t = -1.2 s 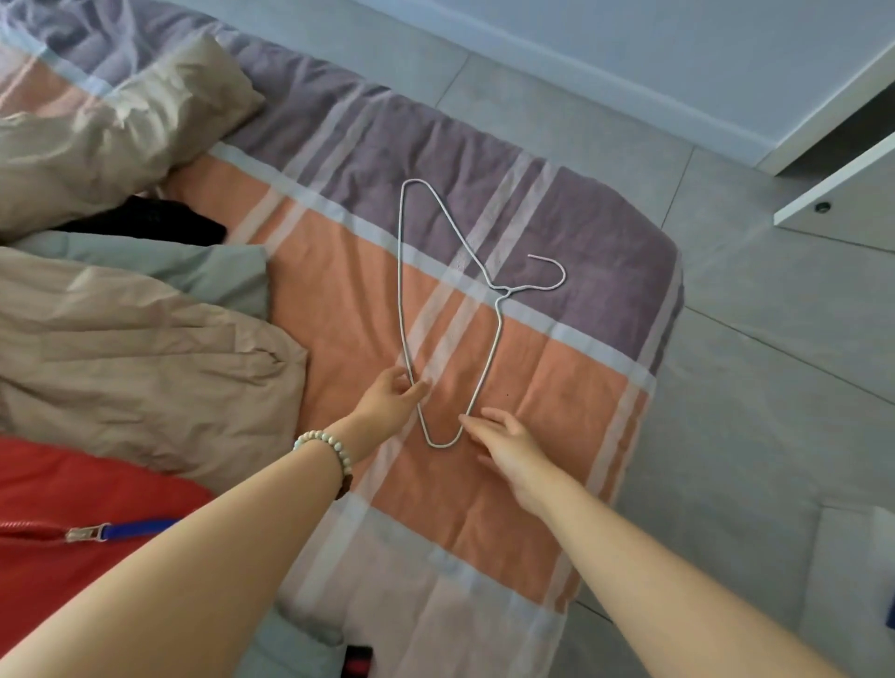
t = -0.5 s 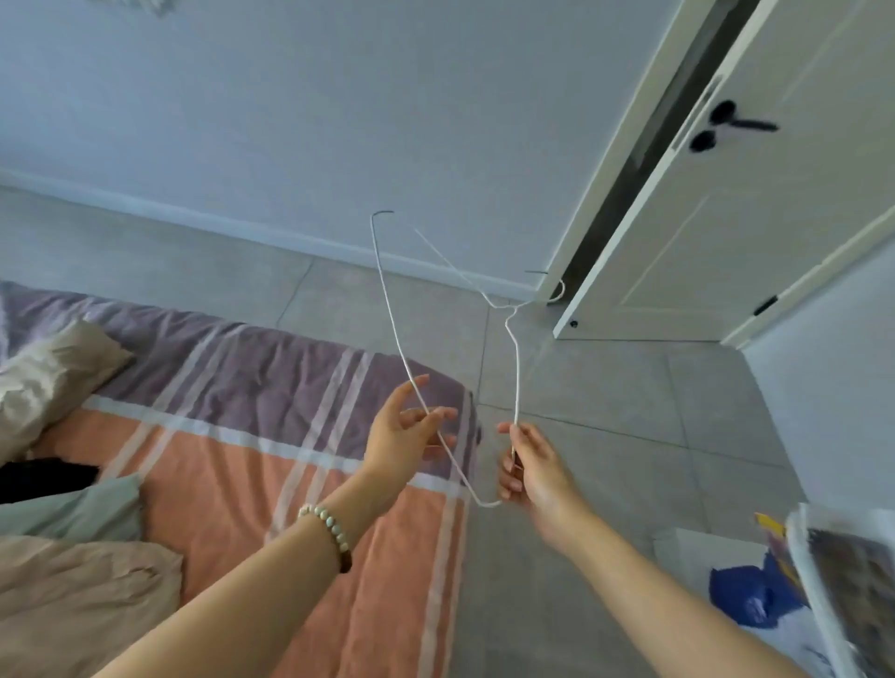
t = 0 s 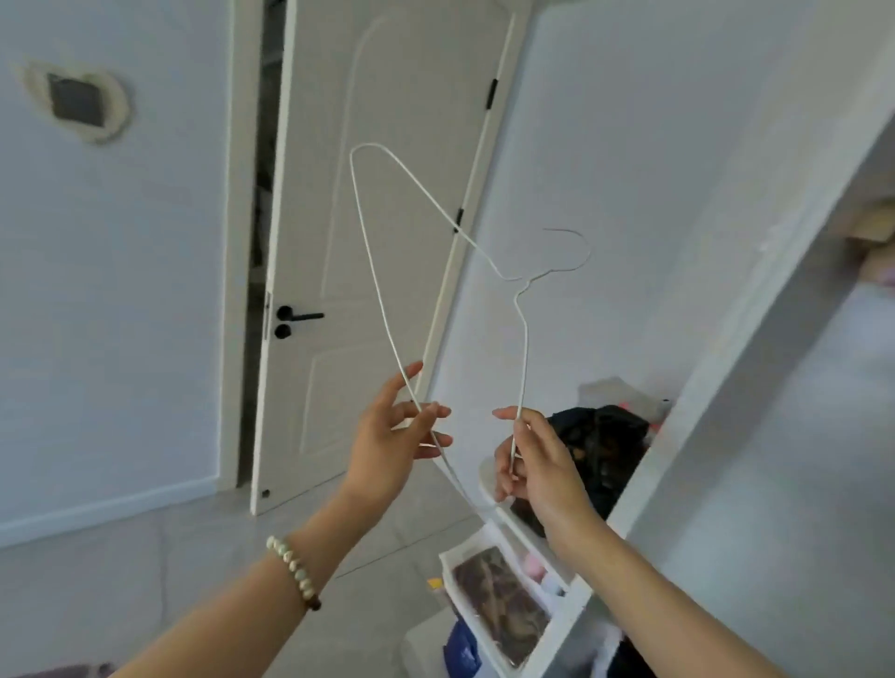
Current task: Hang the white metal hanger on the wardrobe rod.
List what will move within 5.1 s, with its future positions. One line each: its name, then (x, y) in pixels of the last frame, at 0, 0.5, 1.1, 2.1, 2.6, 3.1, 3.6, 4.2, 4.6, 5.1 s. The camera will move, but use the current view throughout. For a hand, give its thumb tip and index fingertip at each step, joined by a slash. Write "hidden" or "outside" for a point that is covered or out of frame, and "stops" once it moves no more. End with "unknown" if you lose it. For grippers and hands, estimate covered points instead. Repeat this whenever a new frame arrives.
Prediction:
white metal hanger: (450, 322) outside hidden outside outside outside outside outside outside hidden
pair of wooden hangers: hidden outside outside outside outside outside outside outside outside (885, 249)
left hand: (437, 407)/(426, 364) outside outside outside outside outside outside outside outside outside
right hand: (513, 423)/(490, 422) outside outside outside outside outside outside outside outside outside

